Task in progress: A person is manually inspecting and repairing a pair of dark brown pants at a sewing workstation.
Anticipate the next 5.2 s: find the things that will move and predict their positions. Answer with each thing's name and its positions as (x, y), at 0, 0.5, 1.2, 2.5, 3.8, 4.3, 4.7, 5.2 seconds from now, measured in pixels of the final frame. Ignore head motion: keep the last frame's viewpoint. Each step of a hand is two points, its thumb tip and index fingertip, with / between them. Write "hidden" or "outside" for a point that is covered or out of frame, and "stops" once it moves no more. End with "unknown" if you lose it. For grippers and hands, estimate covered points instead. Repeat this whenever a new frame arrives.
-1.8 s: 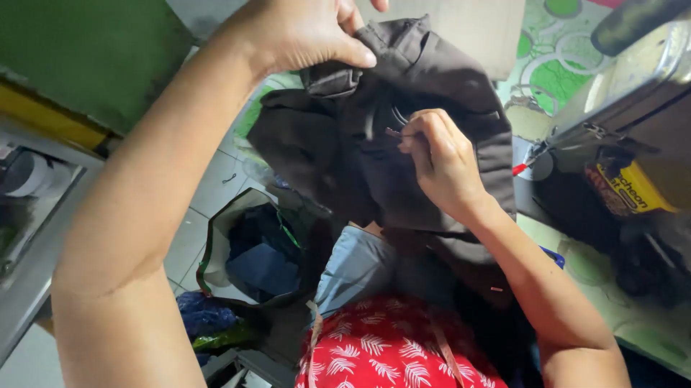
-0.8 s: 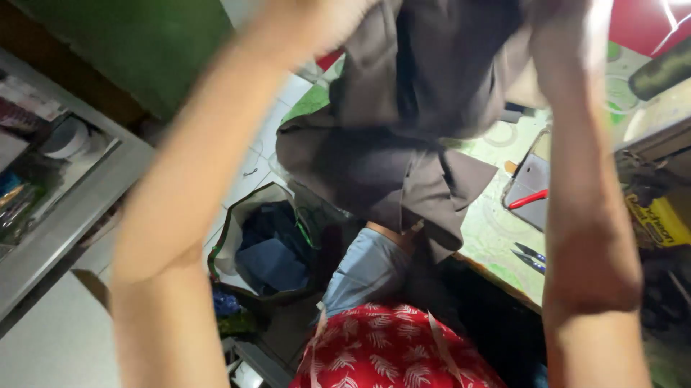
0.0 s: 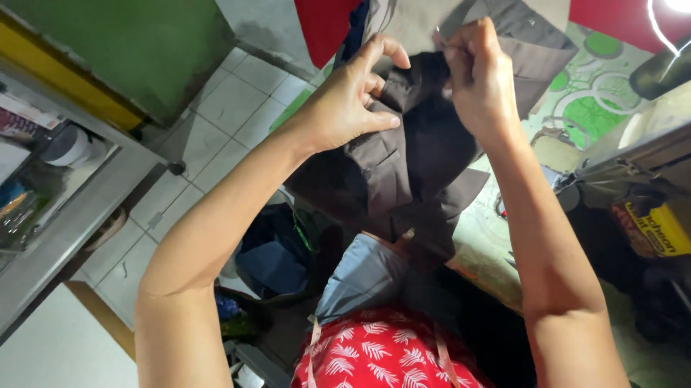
dark brown pants: (426, 124) (422, 128) (427, 128) (419, 129) (419, 131) (416, 131) (414, 129) (409, 130)
small razor blade: (438, 37) (466, 114) hidden (438, 161) (433, 153) (441, 154) (424, 161) (416, 160)
left hand: (395, 121)/(402, 75) (400, 118)/(404, 104) (434, 165)/(451, 143) (430, 170)/(454, 139) (391, 153)/(399, 128) (397, 157)/(413, 151) (416, 170)/(430, 144) (415, 178)/(436, 145)
right hand: (452, 47)/(459, 52) (461, 113)/(461, 113) (463, 158)/(456, 156) (457, 160)/(447, 161) (448, 158)/(445, 159) (449, 161)/(451, 160) (444, 161)/(433, 161) (431, 162)/(425, 160)

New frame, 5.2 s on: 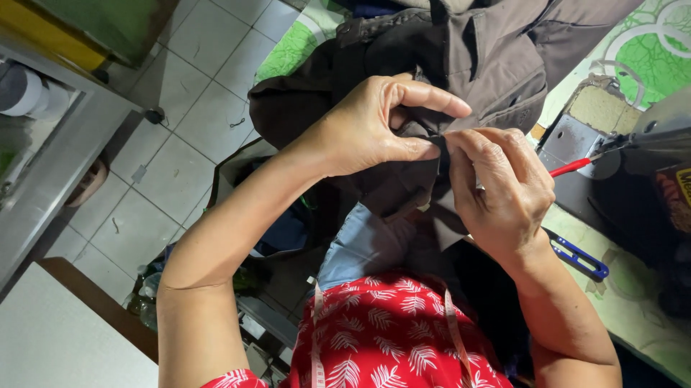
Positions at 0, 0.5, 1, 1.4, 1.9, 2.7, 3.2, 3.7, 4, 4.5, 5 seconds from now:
dark brown pants: (432, 92) (434, 88) (437, 83) (437, 83) (437, 101) (454, 99) (417, 99) (427, 68) (459, 112) (465, 115) (464, 119)
small razor blade: (439, 135) (445, 137) (449, 138) (448, 142) hidden hidden hidden hidden hidden (553, 142) (539, 136)
left hand: (434, 154)/(467, 112) (433, 158)/(472, 107) (434, 160)/(481, 111) (436, 161)/(485, 107) (410, 125)/(426, 97) (422, 71)/(434, 23) unknown
right hand: (459, 137)/(453, 135) (468, 143)/(458, 139) (472, 138)/(462, 141) (467, 145)/(460, 141) (516, 116)/(503, 104) (447, 156)/(472, 135) (559, 24)/(605, 12) outside (542, 133)/(550, 122) (539, 149)/(543, 133) (488, 121)/(498, 121)

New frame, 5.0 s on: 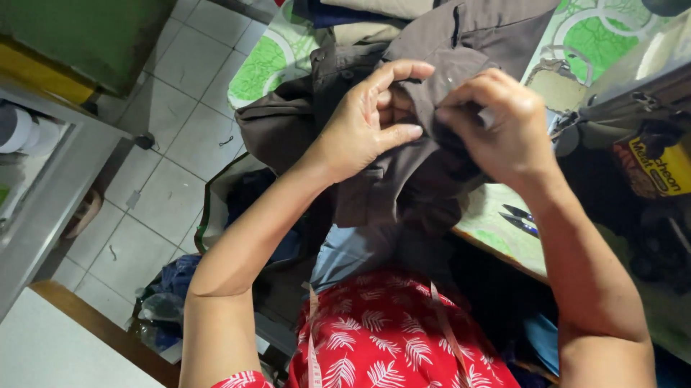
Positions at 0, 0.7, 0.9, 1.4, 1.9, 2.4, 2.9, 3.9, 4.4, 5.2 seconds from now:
dark brown pants: (416, 108) (412, 111) (407, 118) (403, 130) (398, 138) (388, 145) (384, 151) stops
small razor blade: (486, 116) (438, 109) (430, 126) (493, 158) (475, 180) (460, 199) (458, 207) (436, 209) (442, 212) (462, 202)
left hand: (422, 134)/(432, 76) (415, 152)/(407, 92) (413, 179)/(409, 99) (431, 184)/(447, 176) (438, 206)/(440, 162) (437, 209)/(442, 177) (436, 216)/(445, 182) (442, 220)/(457, 189) (436, 228)/(458, 182) (432, 231)/(454, 177)
right hand: (440, 108)/(447, 106) (438, 124)/(445, 132) (430, 140)/(437, 147) (479, 177)/(478, 174) (451, 200)/(453, 193) (452, 210)/(448, 208) (465, 203)/(465, 203) (460, 209)/(447, 207) (463, 205)/(455, 207) (477, 201)/(476, 201)

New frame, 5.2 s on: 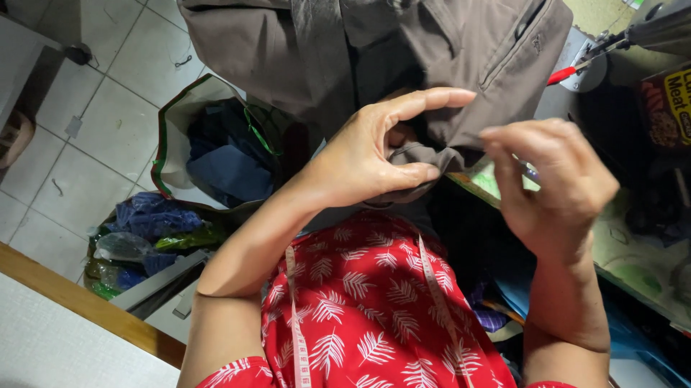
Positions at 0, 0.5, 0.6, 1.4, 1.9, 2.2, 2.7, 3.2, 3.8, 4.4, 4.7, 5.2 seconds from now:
dark brown pants: (383, 65) (387, 64) (389, 62) (381, 81) (378, 87) (380, 92) stops
small razor blade: (475, 136) (489, 81) (489, 80) (467, 134) (453, 167) (442, 172) (443, 171) (456, 173) (444, 172) (450, 177) (449, 177) (509, 140)
left hand: (431, 172)/(470, 102) (451, 150)/(462, 102) (444, 145)/(457, 102) (435, 161)/(453, 140) (433, 180)/(462, 130) (444, 178)/(472, 138) (437, 179)/(472, 136) (441, 188)/(474, 135) (439, 187)/(477, 137) (436, 199)/(480, 127) (439, 198)/(482, 129) (435, 187)/(441, 116)
right hand: (494, 135)/(493, 135) (513, 78)/(503, 71) (490, 84)/(491, 66) (513, 130)/(502, 131) (476, 163)/(463, 165) (472, 171)/(456, 170) (471, 170)/(457, 171) (481, 168)/(473, 171) (470, 171)/(458, 172) (470, 171)/(463, 176) (473, 172)/(464, 178) (535, 155)/(504, 152)

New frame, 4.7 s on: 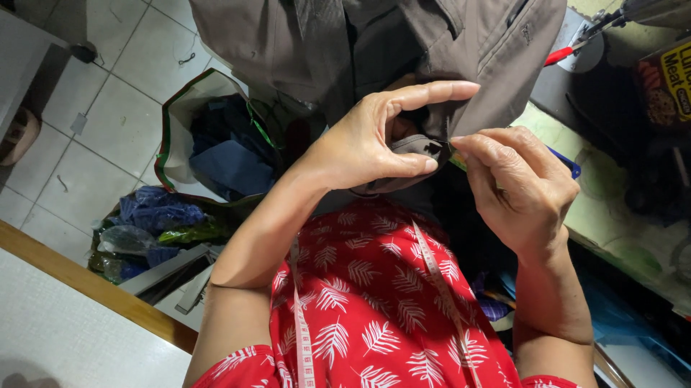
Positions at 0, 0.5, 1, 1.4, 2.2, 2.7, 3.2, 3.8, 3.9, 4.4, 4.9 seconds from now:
dark brown pants: (383, 63) (383, 60) (384, 45) (377, 41) (376, 55) (381, 59) (373, 65) (376, 66) stops
small razor blade: (446, 143) (504, 105) (423, 68) (430, 65) (465, 113) (448, 133) (432, 138) (447, 135) (442, 138) stops
left hand: (436, 165)/(477, 95) (433, 157)/(438, 84) (432, 132)/(412, 57) (422, 138)/(405, 59) (429, 128)/(457, 103) (438, 149)/(461, 106) (434, 149)/(462, 114) (437, 160)/(470, 108) (434, 162)/(468, 106) (437, 160)/(472, 109) (431, 167)/(474, 95)
right hand: (469, 138)/(460, 143) (530, 118)/(499, 117) (422, 90)/(425, 87) (435, 92)/(433, 87) (481, 107)/(476, 104) (470, 133)/(464, 134) (458, 136)/(446, 135) (472, 131)/(461, 136) (468, 136)/(456, 138) stops

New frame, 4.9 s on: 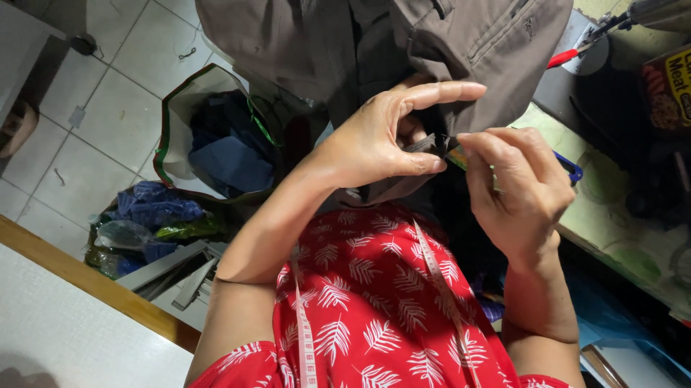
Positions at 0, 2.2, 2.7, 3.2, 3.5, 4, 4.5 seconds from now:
dark brown pants: (389, 65) outside outside outside outside outside outside
right hand: (472, 137)/(464, 139) outside outside outside outside outside outside

